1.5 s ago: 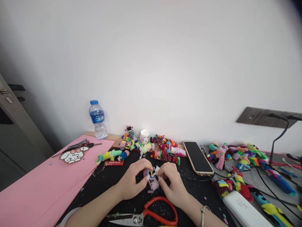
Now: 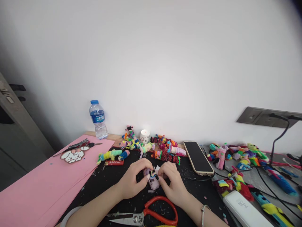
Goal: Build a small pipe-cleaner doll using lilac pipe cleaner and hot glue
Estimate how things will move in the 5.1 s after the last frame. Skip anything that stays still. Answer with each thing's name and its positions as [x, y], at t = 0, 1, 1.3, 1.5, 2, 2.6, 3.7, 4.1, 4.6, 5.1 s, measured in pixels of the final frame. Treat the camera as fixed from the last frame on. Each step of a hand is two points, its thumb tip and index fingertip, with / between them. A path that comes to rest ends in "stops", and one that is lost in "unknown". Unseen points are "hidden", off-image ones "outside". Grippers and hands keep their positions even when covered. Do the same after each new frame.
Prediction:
small lilac pipe-cleaner doll: [152, 175] [152, 174] [152, 173] [146, 163] [143, 156] [139, 153] [143, 154] stops
pink hot glue gun: [154, 183] [154, 183] [154, 183] [154, 183] [154, 176] [154, 174] [166, 165] stops
left hand: [147, 176]/[154, 173] [147, 177]/[154, 174] [147, 175]/[153, 170] [144, 164]/[147, 160] [139, 153]/[141, 149] [136, 150]/[138, 146] [145, 157]/[144, 149] [147, 160]/[143, 151] stops
right hand: [159, 176]/[160, 179] [160, 175]/[161, 180] [161, 174]/[161, 177] [166, 175]/[161, 171] [167, 182]/[156, 169] [165, 181]/[156, 168] [162, 169]/[162, 168] [162, 171]/[162, 169] [162, 171]/[163, 171] [162, 171]/[164, 172]

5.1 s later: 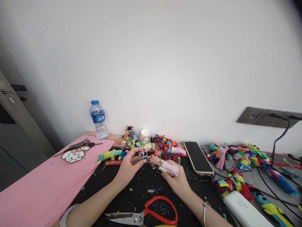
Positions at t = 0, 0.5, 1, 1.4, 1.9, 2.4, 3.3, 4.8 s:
small lilac pipe-cleaner doll: [143, 155] [143, 155] [139, 151] [145, 158] [154, 173] stops
pink hot glue gun: [165, 166] [165, 166] [160, 167] [157, 171] [158, 176] stops
left hand: [145, 159]/[143, 151] [145, 159]/[143, 151] [142, 155]/[139, 148] [146, 163]/[147, 156] [152, 179]/[157, 171] [153, 179]/[158, 169] [152, 179]/[157, 169] [152, 175]/[156, 168]
right hand: [162, 171]/[164, 172] [163, 170]/[164, 172] [164, 172]/[160, 163] [168, 174]/[160, 160] [160, 176]/[155, 166] [161, 175]/[156, 166] stops

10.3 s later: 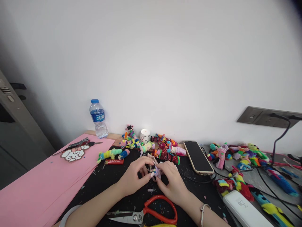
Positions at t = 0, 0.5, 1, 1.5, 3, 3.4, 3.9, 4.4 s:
small lilac pipe-cleaner doll: [154, 171] [154, 170] [154, 171] [154, 170] [155, 170] [154, 169] [152, 164] [149, 160]
left hand: [151, 174]/[154, 167] [151, 174]/[154, 166] [150, 174]/[154, 166] [150, 174]/[154, 166] [152, 174]/[155, 164] [153, 175]/[154, 164] [150, 169]/[151, 161] [147, 165]/[148, 156]
right hand: [158, 176]/[155, 169] [158, 176]/[155, 169] [158, 176]/[155, 169] [159, 176]/[155, 169] [159, 176]/[156, 167] [159, 174]/[156, 166] [166, 175]/[159, 162] [166, 175]/[159, 164]

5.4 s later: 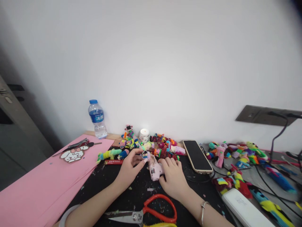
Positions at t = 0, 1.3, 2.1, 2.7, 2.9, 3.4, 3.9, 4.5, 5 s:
small lilac pipe-cleaner doll: [146, 155] [144, 155] [144, 154] [146, 157] [147, 157] [147, 159] [146, 159] [146, 162] [146, 162]
pink hot glue gun: [155, 169] [162, 171] [164, 167] [164, 166] stops
right hand: [164, 175]/[159, 164] [158, 173]/[159, 168] [162, 170]/[161, 166] stops

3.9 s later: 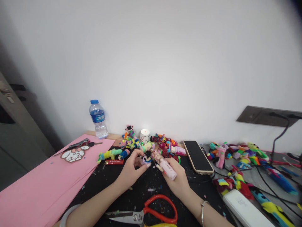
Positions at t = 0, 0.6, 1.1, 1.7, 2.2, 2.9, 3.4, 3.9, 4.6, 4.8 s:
small lilac pipe-cleaner doll: [147, 160] [147, 162] [147, 162] [147, 158] [147, 158] [146, 159] [140, 152] [149, 160] [155, 169] [155, 169]
pink hot glue gun: [165, 166] [165, 166] [164, 165] [164, 165] [163, 165] [158, 168] [156, 168] [156, 176] stops
left hand: [148, 164]/[144, 158] [148, 161]/[143, 158] [148, 162]/[143, 158] [148, 163]/[144, 158] [147, 162]/[144, 157] [147, 162]/[143, 157] [141, 154]/[135, 151] [147, 164]/[144, 157] [151, 174]/[150, 166] [152, 173]/[151, 165]
right hand: [164, 169]/[162, 166] [164, 168]/[162, 165] [164, 169]/[162, 166] [164, 168]/[162, 166] [164, 168]/[162, 166] [165, 173]/[159, 166] [168, 174]/[159, 163] [164, 175]/[158, 164] [161, 176]/[156, 169] [161, 176]/[156, 170]

